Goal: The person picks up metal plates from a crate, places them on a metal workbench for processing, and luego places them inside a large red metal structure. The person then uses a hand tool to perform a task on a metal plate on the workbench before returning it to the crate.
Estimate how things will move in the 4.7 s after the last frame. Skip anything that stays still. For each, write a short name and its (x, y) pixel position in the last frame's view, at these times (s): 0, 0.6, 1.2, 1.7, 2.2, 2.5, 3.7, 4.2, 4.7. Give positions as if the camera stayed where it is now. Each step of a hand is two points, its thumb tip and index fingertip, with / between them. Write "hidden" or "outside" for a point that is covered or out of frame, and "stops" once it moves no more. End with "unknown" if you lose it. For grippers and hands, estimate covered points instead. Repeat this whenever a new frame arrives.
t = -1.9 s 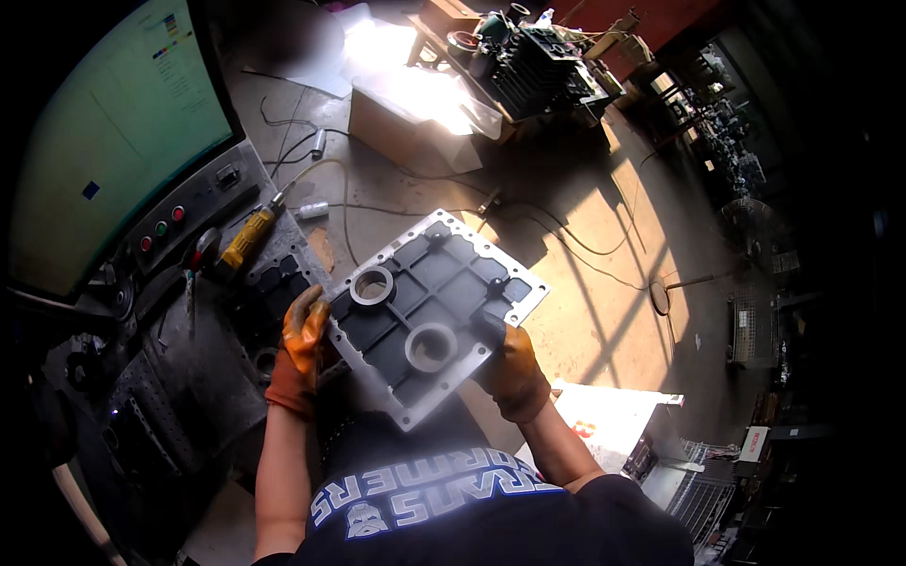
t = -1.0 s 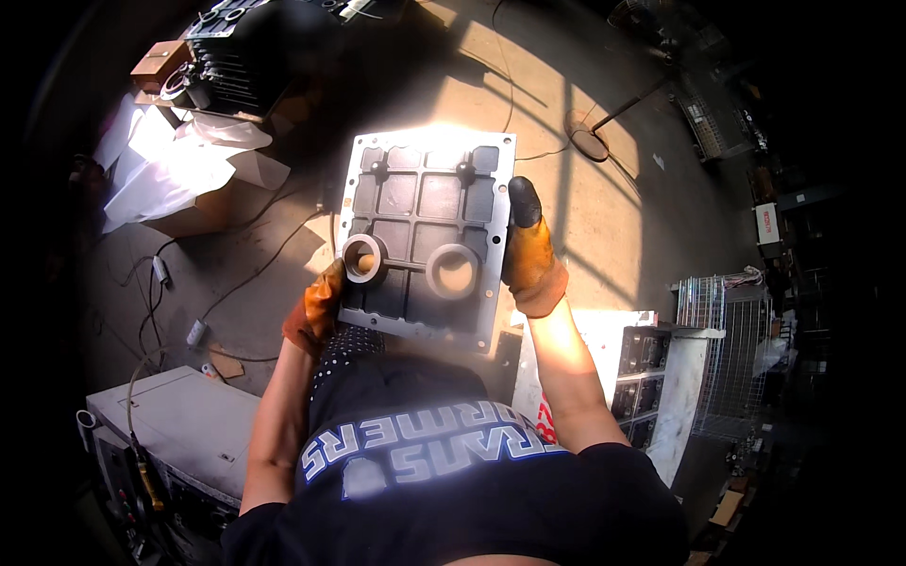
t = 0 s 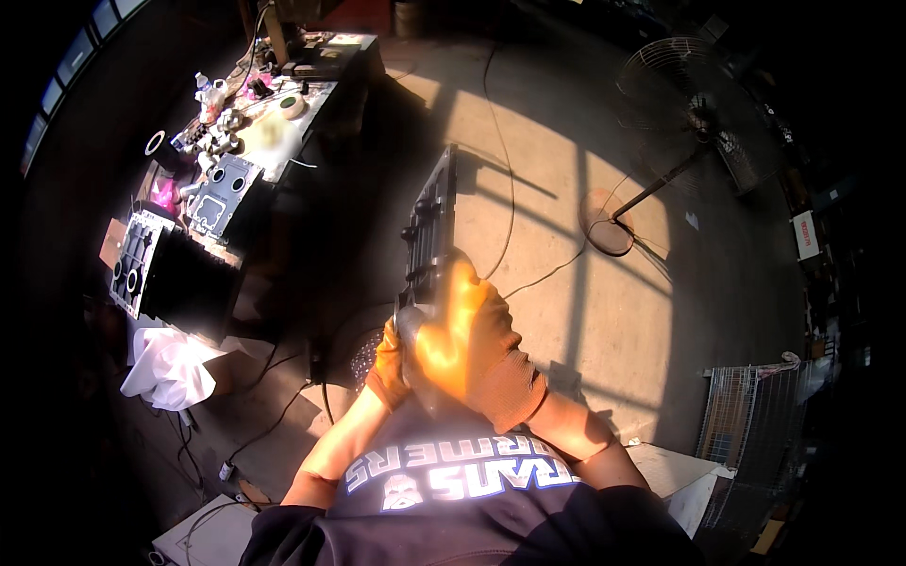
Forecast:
ribbed dark metal cover plate with two round ports: (429, 248) (440, 131) (378, 94) (301, 104) (288, 119) (286, 116) hidden hidden hidden
left hand: (399, 319)/(426, 315) (410, 174)/(419, 177) (356, 128)/(364, 129) (342, 202)/(348, 211) (446, 204)/(458, 208) (450, 212)/(457, 214) (481, 406)/(480, 402) (473, 471)/(472, 468) outside
right hand: (409, 313)/(445, 289) (474, 108)/(469, 111) (396, 63)/(393, 80) (305, 88)/(307, 96) (312, 115)/(306, 114) (319, 111)/(311, 112) (318, 369)/(316, 363) (310, 482)/(310, 483) outside

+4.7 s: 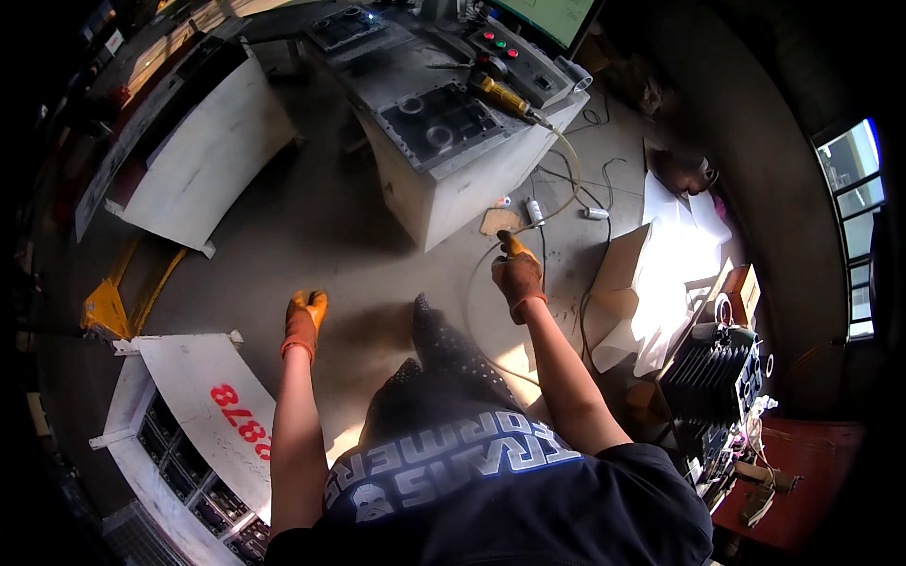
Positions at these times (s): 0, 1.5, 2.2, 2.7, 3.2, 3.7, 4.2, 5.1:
ribbed dark metal cover plate with two round ports: (439, 123) (444, 135) stops
left hand: (322, 296)/(320, 291) (410, 161)/(430, 155) (411, 158)/(433, 157) (344, 157)/(354, 153) (397, 132)/(399, 147) (398, 133)/(399, 147) (386, 134)/(389, 148) (379, 136)/(381, 149)
right hand: (504, 259)/(503, 236) (466, 178)/(471, 180) (451, 195)/(455, 191) (420, 202)/(431, 199) (400, 193)/(417, 188) (384, 179)/(409, 172) (399, 145)/(407, 143) (389, 126)/(411, 110)

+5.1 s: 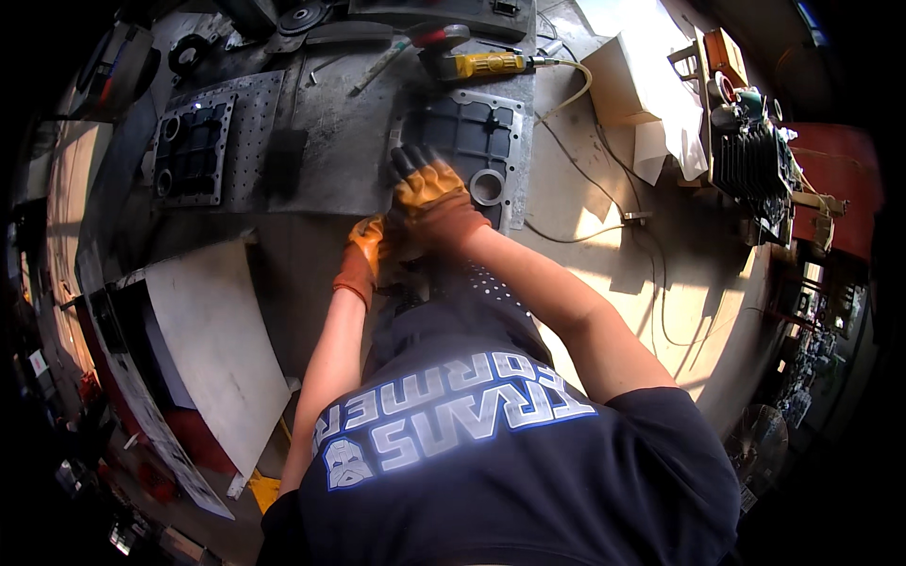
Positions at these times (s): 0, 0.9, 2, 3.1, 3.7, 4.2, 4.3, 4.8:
ribbed dark metal cover plate with two round ports: (459, 156) (462, 165) (309, 452) (443, 511) (417, 516) (408, 500) (408, 503) (410, 507)
left hand: (377, 214)/(385, 216) (438, 194)/(457, 178) (349, 511)/(333, 499) (479, 511)/(477, 517) (413, 503)/(411, 501) (422, 510)/(420, 507) (428, 505)/(433, 509) (436, 497)/(438, 497)
right hand: (397, 211)/(394, 170) (544, 185)/(535, 184) (318, 411)/(311, 404) (410, 533)/(407, 527) (415, 538)/(411, 537) (402, 519)/(401, 518) (398, 522)/(398, 521) (427, 529)/(431, 526)

